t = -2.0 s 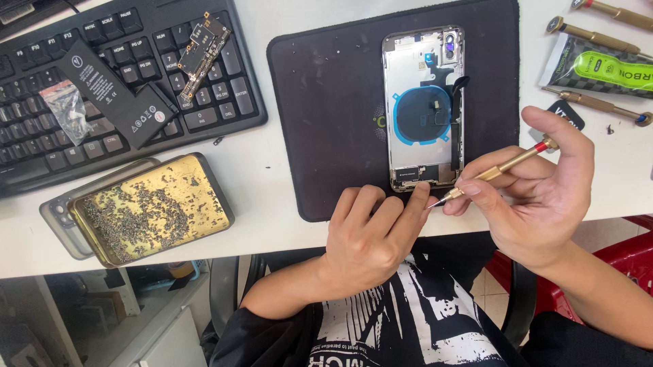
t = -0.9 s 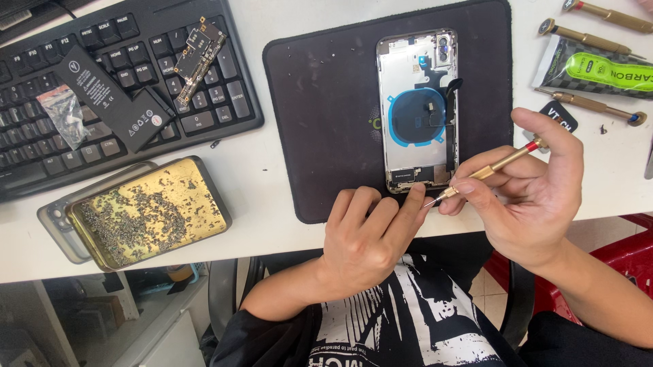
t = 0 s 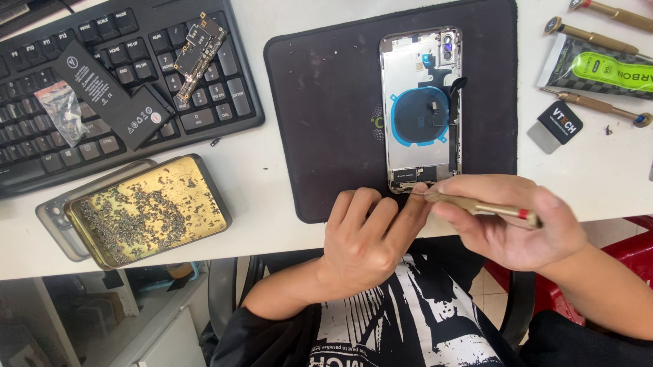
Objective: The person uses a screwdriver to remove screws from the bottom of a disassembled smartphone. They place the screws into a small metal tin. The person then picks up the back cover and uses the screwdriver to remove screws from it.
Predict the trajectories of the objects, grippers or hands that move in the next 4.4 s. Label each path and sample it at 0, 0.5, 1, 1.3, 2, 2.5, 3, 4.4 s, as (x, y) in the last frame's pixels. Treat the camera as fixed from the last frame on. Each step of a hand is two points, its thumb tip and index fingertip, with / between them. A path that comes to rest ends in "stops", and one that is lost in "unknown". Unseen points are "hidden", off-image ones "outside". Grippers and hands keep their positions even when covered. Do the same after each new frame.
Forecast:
gold precision screwdriver with red band: (480, 207) (447, 198) (426, 194) (414, 198) (410, 199) (413, 201) (413, 196) (430, 27)
left hand: (425, 204)/(418, 185) (421, 212)/(415, 193) (421, 210)/(405, 206) (418, 211)/(408, 202) (408, 213)/(407, 199) (406, 214)/(408, 198) (405, 211)/(408, 196) (416, 204)/(412, 183)
right hand: (451, 202)/(524, 161) (421, 207)/(467, 173) (410, 208)/(436, 174) (410, 208)/(416, 188) (407, 222)/(403, 207) (412, 216)/(409, 202) (423, 212)/(415, 202) (421, 46)/outside

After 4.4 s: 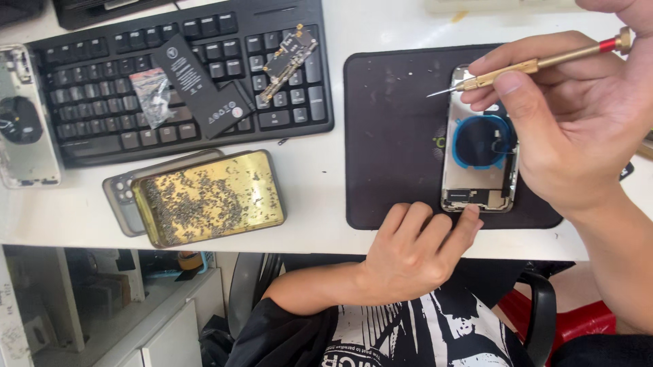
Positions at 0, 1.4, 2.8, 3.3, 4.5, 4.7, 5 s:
gold precision screwdriver with red band: (533, 66) (510, 69) (630, 225) (617, 219) (612, 208) stops
right hand: (515, 82)/(572, 22) (490, 78)/(543, 28) (618, 223)/outside (596, 216)/outside (599, 204)/outside (597, 204)/outside (589, 206)/outside

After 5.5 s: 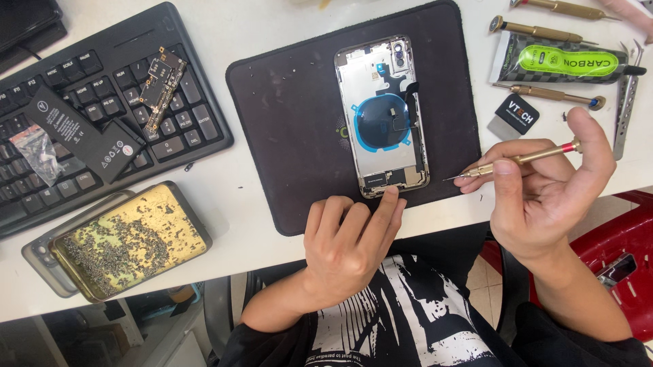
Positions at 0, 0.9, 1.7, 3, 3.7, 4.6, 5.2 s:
gold precision screwdriver with red band: (518, 161) (421, 195) (401, 194) (391, 209) (395, 217) (434, 216) (394, 122)
left hand: (398, 204)/(392, 188) (397, 207)/(388, 190) (392, 212)/(384, 192) (390, 219)/(383, 198) (381, 220)/(383, 200) (393, 205)/(388, 187) (389, 219)/(405, 186)
right hand: (501, 159)/(565, 120) (421, 199)/(461, 173) (397, 199)/(407, 178) (383, 220)/(375, 211) (378, 221)/(366, 219) (435, 197)/(421, 179) (489, 176)/(482, 164)

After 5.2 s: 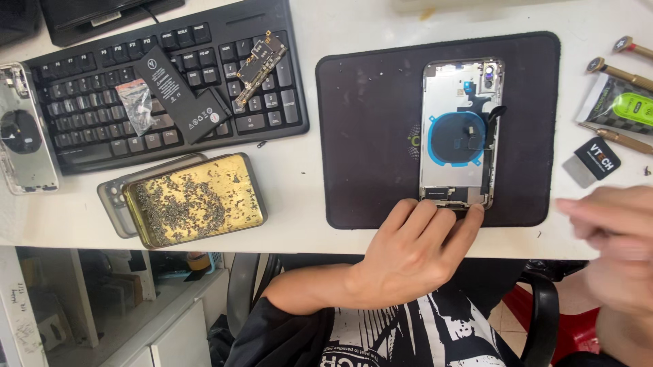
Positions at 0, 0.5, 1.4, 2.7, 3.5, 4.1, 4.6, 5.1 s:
gold precision screwdriver with red band: (484, 136) (472, 5) (495, 9) (542, 193) (538, 195) stops
left hand: (450, 231)/(477, 202) (459, 238)/(482, 202) (457, 235)/(482, 201) (471, 230)/(478, 199) stops
right hand: (566, 209)/(560, 196) (461, 7)/outside (488, 24)/outside (527, 200)/(588, 145) (521, 202)/(581, 145) (521, 202)/(585, 147) (519, 203)/(580, 147) (519, 205)/(579, 149)

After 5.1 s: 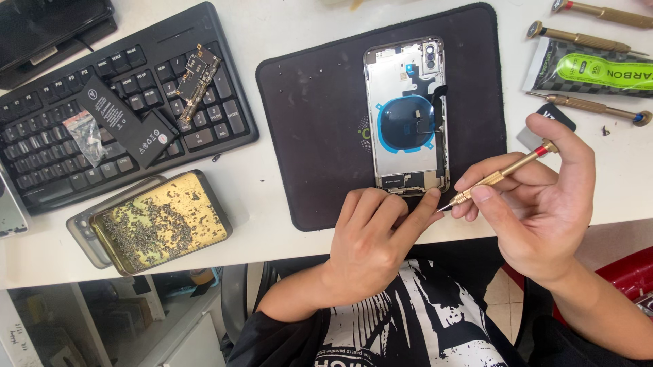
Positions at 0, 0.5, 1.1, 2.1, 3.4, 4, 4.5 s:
gold precision screwdriver with red band: (499, 175) (498, 175) (493, 177) (499, 185) (464, 190) (462, 189) (499, 199)
left hand: (434, 222)/(436, 190) (431, 220)/(438, 189) (434, 220)/(436, 188) (430, 217)/(434, 188) (444, 217)/(438, 188) (444, 220)/(440, 189) (417, 225)/(417, 201)
right hand: (483, 185)/(532, 121) (483, 184)/(533, 119) (480, 185)/(527, 122) (479, 188)/(542, 160) (464, 207)/(476, 193) (460, 208)/(472, 192) (487, 203)/(500, 174)

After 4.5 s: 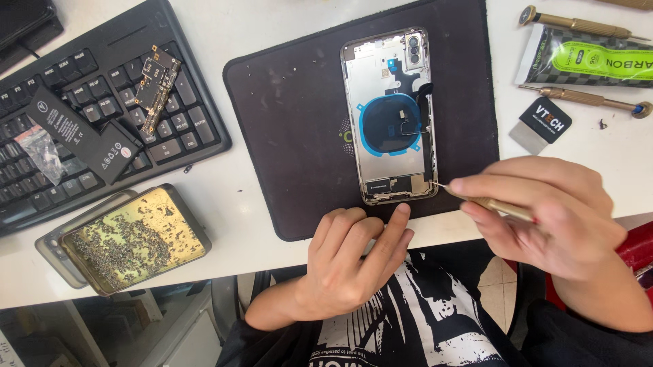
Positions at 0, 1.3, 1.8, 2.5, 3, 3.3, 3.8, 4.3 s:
gold precision screwdriver with red band: (492, 204) (290, 21) (346, 9) (420, 72) (449, 182) (449, 184) stops
left hand: (407, 231)/(406, 207) (377, 230)/(363, 204) (380, 231)/(368, 204) (376, 234)/(364, 211) (386, 230)/(374, 220) stops
right hand: (479, 207)/(493, 178) (307, 34)/outside (357, 18)/outside (419, 76)/outside (450, 179)/(483, 113) (445, 182)/(479, 118) (444, 182)/(475, 119) (444, 184)/(473, 122)

